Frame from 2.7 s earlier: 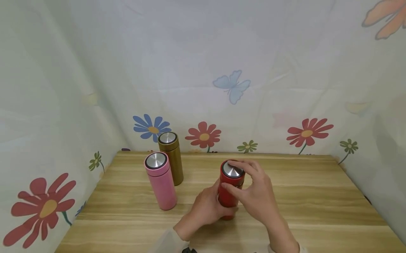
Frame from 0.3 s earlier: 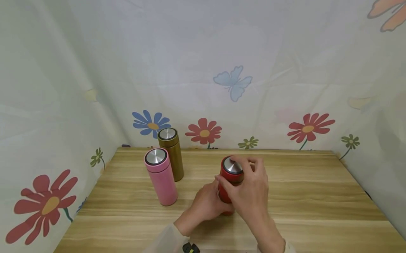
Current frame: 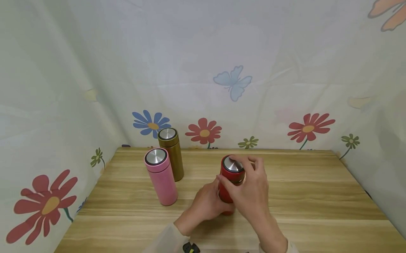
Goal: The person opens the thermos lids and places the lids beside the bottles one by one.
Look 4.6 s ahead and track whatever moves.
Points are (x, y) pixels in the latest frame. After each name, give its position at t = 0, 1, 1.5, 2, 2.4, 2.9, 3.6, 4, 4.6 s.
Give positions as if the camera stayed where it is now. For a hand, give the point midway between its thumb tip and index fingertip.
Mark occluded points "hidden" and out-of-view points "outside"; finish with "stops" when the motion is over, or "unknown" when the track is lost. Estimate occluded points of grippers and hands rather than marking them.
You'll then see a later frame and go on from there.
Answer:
red thermos lid with steel top: (233, 168) (233, 165) (236, 163) (239, 163) (240, 163) (242, 163) (247, 163) (250, 162) (256, 162)
right hand: (219, 166) (222, 164) (225, 161) (228, 161) (230, 161) (232, 159) (237, 159) (241, 158) (248, 160)

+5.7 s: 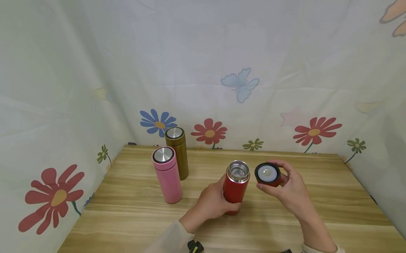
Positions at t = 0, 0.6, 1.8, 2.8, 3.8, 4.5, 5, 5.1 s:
red thermos bottle: (235, 191) (235, 191) (233, 191) (233, 191) (232, 186) (230, 175) (230, 167) (230, 166)
red thermos lid with steel top: (268, 175) (263, 183) (255, 196) (254, 199) (253, 199) (253, 187) (251, 178) (251, 175)
left hand: (234, 189) (234, 189) (233, 189) (232, 192) (232, 187) (229, 178) (229, 170) (229, 169)
right hand: (256, 172) (253, 180) (247, 194) (246, 198) (246, 198) (246, 185) (245, 176) (245, 174)

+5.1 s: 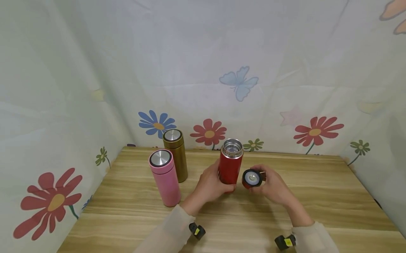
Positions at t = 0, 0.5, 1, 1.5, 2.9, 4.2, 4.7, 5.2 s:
red thermos bottle: (230, 169) (229, 160) (228, 155) (227, 152) (226, 148) stops
red thermos lid with steel top: (252, 179) (250, 172) (247, 165) (244, 164) (242, 163) stops
left hand: (228, 172) (227, 163) (225, 159) (224, 156) (223, 152) (217, 162) (216, 167) (213, 176)
right hand: (245, 177) (243, 170) (241, 164) (239, 162) (237, 161) (239, 162) (236, 164) (230, 171)

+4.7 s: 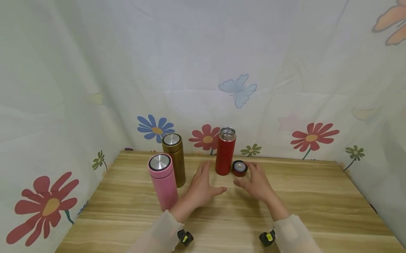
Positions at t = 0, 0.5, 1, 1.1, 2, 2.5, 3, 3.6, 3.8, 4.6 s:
left hand: (214, 172) (212, 181) (206, 194) (204, 197) (182, 208) (167, 205) (158, 194) (162, 186) (163, 186) (165, 186)
right hand: (235, 169) (228, 176) (218, 186) (215, 188) (195, 195) (185, 195) (174, 192) (169, 188) stops

